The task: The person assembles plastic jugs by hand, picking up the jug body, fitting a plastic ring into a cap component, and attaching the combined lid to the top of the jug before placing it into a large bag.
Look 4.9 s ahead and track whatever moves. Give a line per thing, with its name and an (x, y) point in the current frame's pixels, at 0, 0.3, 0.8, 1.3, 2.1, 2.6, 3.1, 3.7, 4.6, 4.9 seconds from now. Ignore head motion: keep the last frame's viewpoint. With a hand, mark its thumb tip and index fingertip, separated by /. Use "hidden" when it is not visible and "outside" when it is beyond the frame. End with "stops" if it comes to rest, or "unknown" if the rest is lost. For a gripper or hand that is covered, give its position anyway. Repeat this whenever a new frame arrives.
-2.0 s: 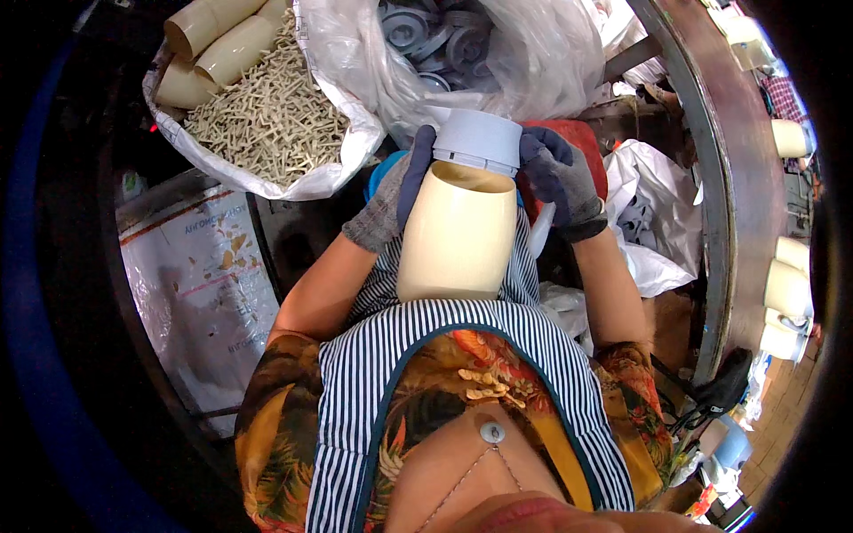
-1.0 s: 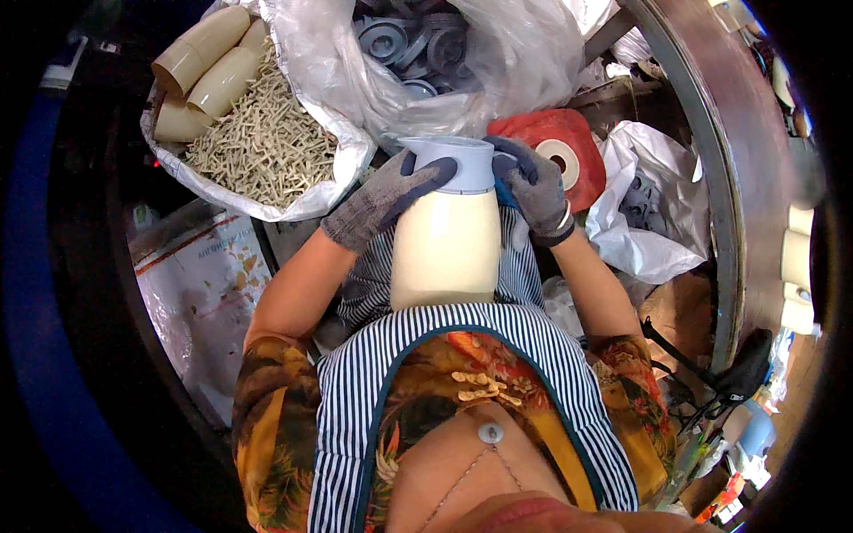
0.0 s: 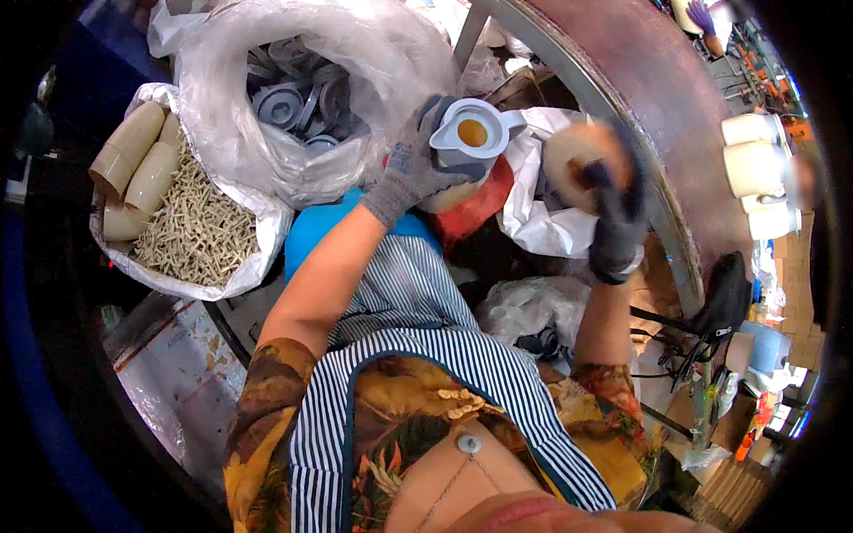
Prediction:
cream plastic jug body: (450, 191) (455, 188) (440, 182) (288, 174) (182, 218) (246, 292) (268, 325) (296, 290) (323, 296) (328, 306)
grey-blue jug top with handle: (472, 133) (478, 134) (357, 154) (235, 193) (193, 292) (223, 321) (238, 331) (240, 319) (242, 316) (252, 324)
grey-blue round jug base: hidden hidden hidden hidden (374, 167) (400, 226) (363, 255) (391, 230) (437, 239) (423, 257)
cream ring-shaped roll: (584, 167) (524, 118) (578, 137) (536, 160) (482, 190) stops
left hand: (472, 173)/(453, 104) (473, 177)/(457, 103) (519, 120)/(487, 47) (248, 192)/(232, 163) (183, 290)/(173, 280) (201, 307)/(200, 294) (211, 296)/(233, 283) (208, 268)/(232, 263) (205, 284)/(211, 262) (236, 269)/(248, 262)
right hand: (596, 168)/(623, 134) (519, 101)/(532, 63) (608, 121)/(605, 107) (456, 178)/(467, 157) (381, 126)/(378, 101) (408, 237)/(400, 197) (374, 265)/(352, 217) (399, 237)/(387, 188) (416, 252)/(410, 208) (417, 259)/(404, 233)

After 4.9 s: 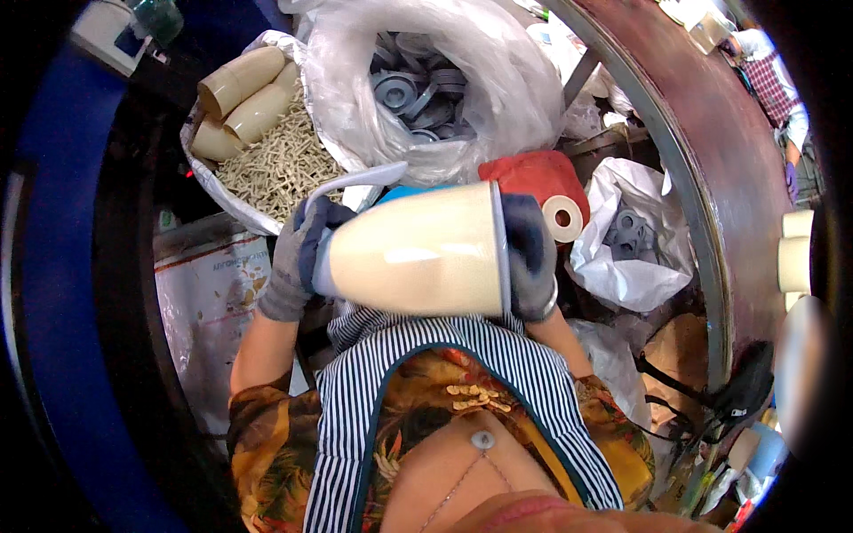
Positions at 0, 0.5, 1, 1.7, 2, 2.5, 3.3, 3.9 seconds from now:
cream plastic jug body: (414, 252) (616, 245) hidden hidden hidden hidden hidden (759, 209)
grey-blue jug top with handle: (323, 260) (658, 157) hidden hidden hidden hidden hidden hidden
grey-blue jug top with handle: hidden hidden hidden hidden hidden hidden (562, 330) (498, 182)
left hand: (330, 205)/(340, 206) (555, 182)/(590, 91) (451, 193)/(463, 162) (420, 213)/(425, 192) (436, 226)/(448, 204) (422, 237)/(430, 211) (541, 332)/(576, 285) (492, 174)/(501, 168)
right hand: (495, 248)/(491, 222) (613, 235)/(653, 193) (765, 259)/(773, 251) (568, 391)/(576, 389) (574, 407)/(584, 398) (575, 400)/(590, 395) (554, 335)/(545, 307) (521, 233)/(540, 220)

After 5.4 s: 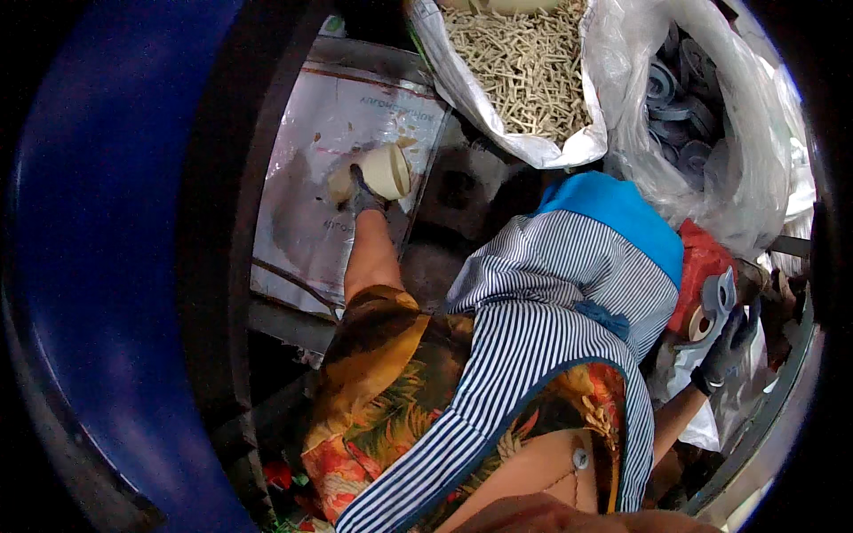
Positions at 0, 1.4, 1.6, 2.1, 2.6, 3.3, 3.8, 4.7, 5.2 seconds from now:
cream ring-shaped roll: (698, 324) (698, 324) (698, 324) (698, 324) (698, 324) (698, 324) (698, 324) (707, 324) (760, 418)
cream plastic jug body: (375, 176) (644, 244) (648, 245) (648, 315) (620, 286) (617, 276) (612, 277) (677, 261) (708, 304)
grey-blue jug top with handle: (720, 293) (720, 293) (720, 293) (720, 293) (703, 245) (669, 215) (663, 221) (697, 158) (747, 293)
left hand: (350, 156)/(301, 164) (653, 80)/(635, 109) (571, 29)/(567, 20) (684, 278)/(686, 278) (658, 239)/(672, 223) (656, 186)/(661, 205) (645, 221)/(655, 202) (708, 187)/(701, 148) (722, 316)/(759, 265)
right hand: (737, 309)/(752, 297) (633, 310)/(679, 212) (642, 314)/(686, 212) (717, 320)/(740, 326) (733, 292)/(726, 275) (709, 245)/(699, 233) (695, 251)/(693, 234) (688, 315)/(713, 307) (755, 422)/(771, 424)

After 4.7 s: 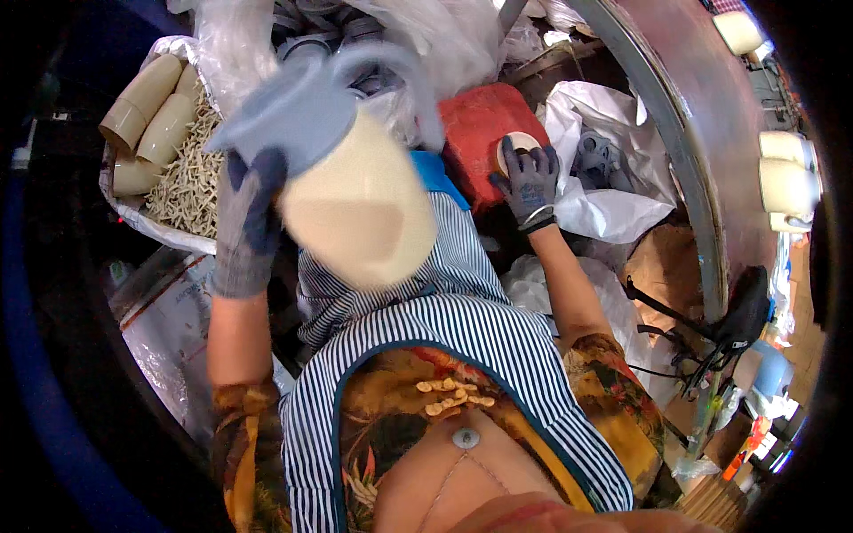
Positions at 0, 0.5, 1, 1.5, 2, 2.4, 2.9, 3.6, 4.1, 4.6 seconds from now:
cream ring-shaped roll: (520, 155) (658, 153) (523, 31) (521, 85) (517, 127) (514, 156) stops
cream plastic jug body: (357, 207) (480, 156) (480, 155) (469, 114) (223, 186) (236, 194) (247, 209) (290, 238) (309, 255) (348, 231)
grey-blue jug top with handle: (291, 117) (504, 95) (501, 94) (507, 77) (195, 256) (207, 262) (207, 289) (234, 320) (235, 318) (235, 297)
grey-blue round jug base: hidden hidden hidden hidden hidden (371, 59) (436, 173) (412, 171) (401, 206) (439, 186)
left hand: (281, 148)/(276, 113) (508, 142)/(483, 62) (501, 136)/(476, 60) (548, 95)/(530, 57) (187, 244)/(192, 240) (198, 252)/(201, 248) (202, 265)/(199, 251) (249, 286)/(233, 265) (234, 267)/(242, 248) (256, 307)/(228, 264)
right hand: (499, 170)/(509, 137) (658, 162)/(683, 134) (536, 17)/outside (563, 136)/(580, 118) (378, 88)/(365, 73) (374, 78)/(366, 59) (441, 165)/(434, 128) (431, 188)/(406, 150) (409, 221)/(377, 157) (419, 185)/(413, 150)

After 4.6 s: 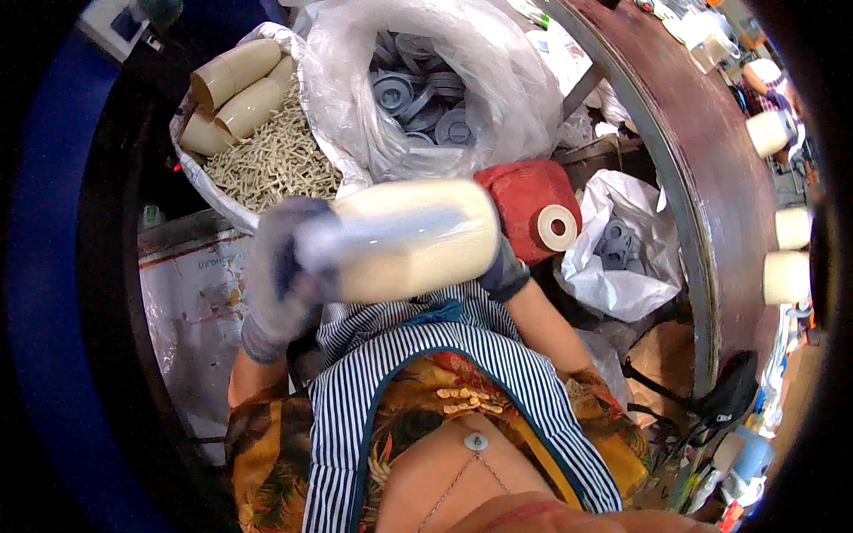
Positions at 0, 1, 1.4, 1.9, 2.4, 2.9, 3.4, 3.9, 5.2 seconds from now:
cream plastic jug body: (413, 240) hidden hidden hidden (779, 273) stops
grey-blue jug top with handle: hidden hidden hidden (563, 373) (519, 178) (551, 200) (542, 199) stops
left hand: (333, 260)/(324, 217) (417, 178)/(432, 163) (344, 152)/(382, 142) (510, 310)/(536, 258) (510, 175)/(517, 175) (419, 152)/(440, 148) (414, 150)/(433, 150) (375, 149)/(387, 138) (230, 290)/(216, 324)
right hand: (478, 223)/(480, 195) (718, 273)/(735, 255) (544, 387)/(553, 381) (563, 351)/(555, 344) (521, 245)/(539, 211) (565, 228)/(589, 210) (535, 202)/(566, 174) (441, 207)/(448, 169) (462, 196)/(464, 164)

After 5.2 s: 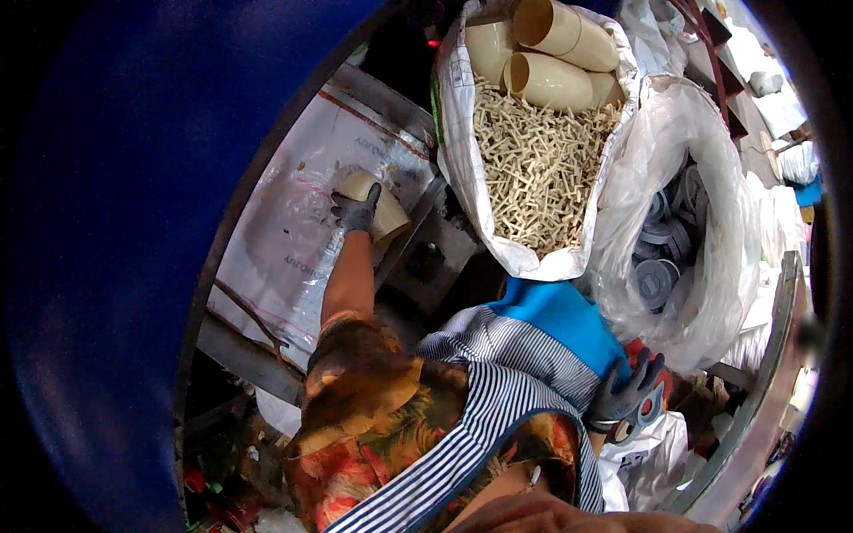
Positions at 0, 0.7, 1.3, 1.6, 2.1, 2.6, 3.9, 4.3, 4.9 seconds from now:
cream ring-shaped roll: (631, 427) (631, 427) (631, 427) (631, 427) (631, 427) (631, 427) (631, 427) (631, 427) (643, 482)
grey-blue jug top with handle: (646, 406) (646, 406) (646, 406) (646, 406) (646, 406) (662, 377) (619, 351) (616, 350) (675, 415)
cream plastic jug body: (372, 207) (601, 345) (569, 363) (574, 347) (566, 380) (559, 391) (554, 387) (558, 390) (636, 418)
cream plastic sprue: hidden (607, 337) (632, 319) (608, 254) hidden hidden hidden hidden hidden
left hand: (374, 186)/(328, 194) (549, 415)/(602, 364) (639, 273)/(621, 294) (602, 226)/(579, 245) (619, 350)/(632, 342) (600, 358)/(617, 345) (602, 358)/(626, 340) (606, 348)/(609, 331) (648, 426)/(696, 394)
right hand: (625, 363)/(649, 350) (568, 405)/(650, 338) (537, 402)/(616, 367) (547, 391)/(620, 344) (582, 420)/(617, 373) (658, 418)/(662, 405) (627, 372)/(633, 356) (631, 397)/(653, 388) (643, 480)/(657, 481)

